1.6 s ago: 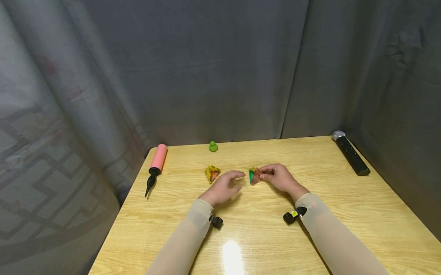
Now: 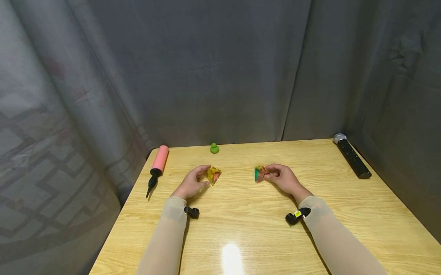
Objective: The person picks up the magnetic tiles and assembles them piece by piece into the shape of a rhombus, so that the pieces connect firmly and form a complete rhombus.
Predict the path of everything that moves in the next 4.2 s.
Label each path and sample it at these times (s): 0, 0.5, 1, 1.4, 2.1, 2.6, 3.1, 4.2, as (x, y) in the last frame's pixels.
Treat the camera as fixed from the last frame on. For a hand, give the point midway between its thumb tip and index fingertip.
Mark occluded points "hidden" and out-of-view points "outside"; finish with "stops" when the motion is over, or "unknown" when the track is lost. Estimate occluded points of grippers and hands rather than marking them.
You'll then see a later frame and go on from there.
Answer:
yellow magnetic tile pyramid: (214, 175) (214, 177) (219, 180) (225, 182) (236, 185) (238, 186) stops
green and pink magnetic tile pyramid: (260, 173) (259, 175) (256, 178) (254, 180) (250, 183) stops
left hand: (212, 175) (214, 177) (220, 180) (225, 182) (235, 186) stops
right hand: (268, 174) (267, 176) (264, 178) (262, 180) (257, 184) (258, 186) (257, 185) (258, 179)

